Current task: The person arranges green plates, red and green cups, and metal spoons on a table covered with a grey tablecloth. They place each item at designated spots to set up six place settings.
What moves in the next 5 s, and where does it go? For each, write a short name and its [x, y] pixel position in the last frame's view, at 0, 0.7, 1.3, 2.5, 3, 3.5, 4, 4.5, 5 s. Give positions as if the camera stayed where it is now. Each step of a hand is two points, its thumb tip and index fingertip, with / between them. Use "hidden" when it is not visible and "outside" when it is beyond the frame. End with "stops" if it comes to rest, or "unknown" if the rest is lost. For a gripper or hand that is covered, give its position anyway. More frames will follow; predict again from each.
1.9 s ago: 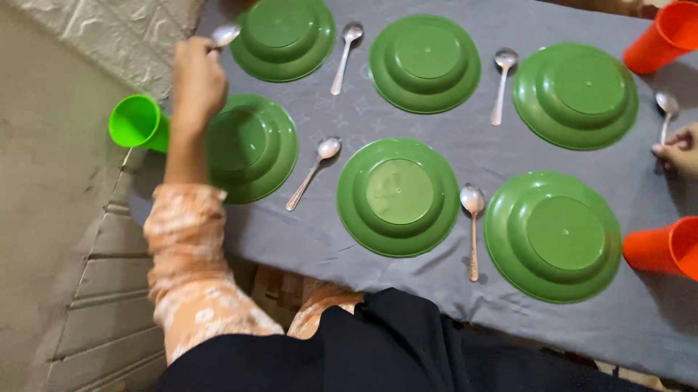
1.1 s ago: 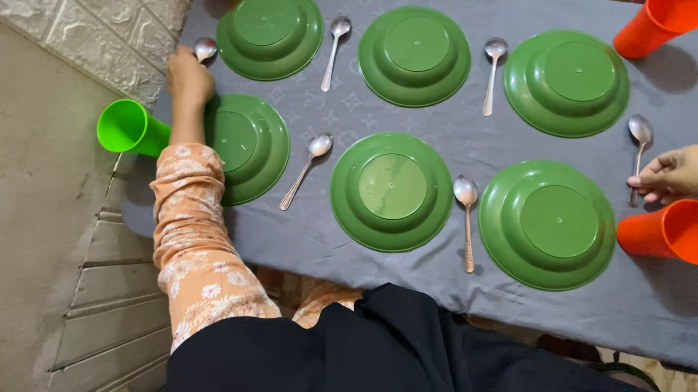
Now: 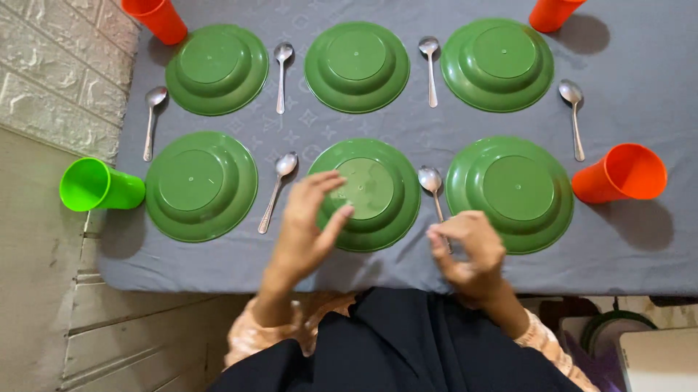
metal spoon: [277, 191] [277, 191] [277, 191] [277, 191] [277, 191] [280, 188] [275, 178] [426, 215] [410, 211]
metal spoon: [437, 205] [437, 205] [437, 205] [437, 205] [437, 205] [432, 199] [451, 198] [429, 214] [438, 215]
left hand: [350, 209]/[345, 181] [390, 209]/[392, 199] [383, 199]/[380, 186] [376, 194]/[375, 178] [333, 188]/[327, 171] [293, 202]/[282, 186] [283, 186]/[274, 170] [427, 217]/[424, 190] [441, 222]/[435, 196]
right hand: [429, 239]/[431, 235] [427, 219]/[427, 212] [427, 224]/[427, 221] [426, 213]/[429, 209] [437, 208]/[442, 193] [433, 208]/[434, 199] [448, 195]/[450, 188] [432, 209]/[438, 202] [441, 200]/[443, 180]

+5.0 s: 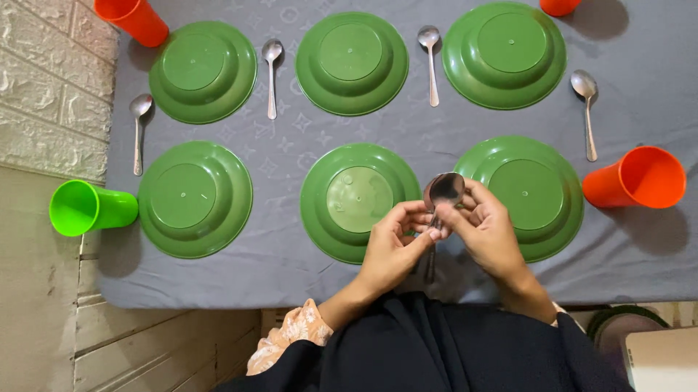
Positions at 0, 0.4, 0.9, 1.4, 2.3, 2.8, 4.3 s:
metal spoon: [588, 113] [588, 113] [588, 113] [588, 113] [588, 113] [592, 94] hidden
metal spoon: [406, 215] [394, 211] [380, 207] [375, 206] hidden hidden hidden
metal spoon: [436, 223] [416, 219] [391, 208] [390, 207] hidden hidden hidden
metal spoon: [431, 64] [431, 64] [430, 61] [435, 90] [402, 207] hidden hidden
left hand: [439, 233]/[432, 204] [418, 217]/[419, 205] [390, 200]/[389, 189] [388, 204]/[380, 183] [401, 203]/[396, 186] [400, 200]/[395, 187] [390, 193]/[383, 176]
right hand: [438, 210]/[440, 188] [433, 183]/[432, 184] [433, 92]/[445, 88] [446, 99]/[445, 103] [427, 258]/[421, 247] [528, 123]/[574, 111] [425, 240]/[412, 209]

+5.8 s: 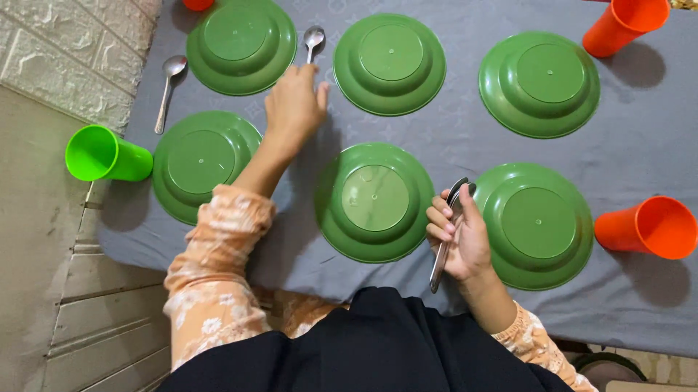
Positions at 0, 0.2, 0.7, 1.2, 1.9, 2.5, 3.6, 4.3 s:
metal spoon: [167, 93] [167, 93] [167, 93] [167, 93] [167, 93] [167, 93] [356, 123] [449, 203]
metal spoon: [310, 58] [311, 57] [332, 57] [464, 201] [464, 221] hidden hidden hidden
bunch of metal spoons: [448, 232] [452, 229] [457, 227] [463, 233] [459, 235] [453, 233] stops
left hand: [327, 86]/[317, 74] [318, 79]/[306, 74] [332, 83]/[331, 80] [443, 234]/[439, 225] [442, 252]/[434, 242] [247, 75]/[231, 69] [347, 134]/[354, 124] [445, 219]/[450, 206]
right hand: [467, 186]/[446, 194] [475, 185]/[454, 193] [491, 186]/[466, 194] [504, 188]/[466, 179] [512, 192]/[475, 192] [481, 196]/[469, 197] [484, 192]/[468, 192] [491, 196]/[471, 192]

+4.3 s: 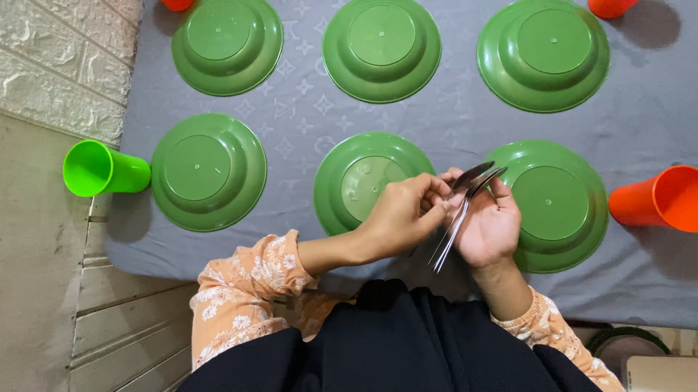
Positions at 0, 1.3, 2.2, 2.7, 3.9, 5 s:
bunch of metal spoons: [458, 218] [376, 164] [302, 140] [303, 142] [295, 151] [295, 151]
green plastic plate: [542, 206] [542, 206] [542, 206] [542, 206] [535, 214] [376, 205]
left hand: [446, 208]/[450, 194] [379, 173]/[381, 173] [302, 149]/[293, 142] [310, 151]/[279, 119] [368, 238]/[378, 154] [369, 188]/[352, 149]
right hand: [493, 180]/[471, 177] [483, 227]/[484, 187] unknown

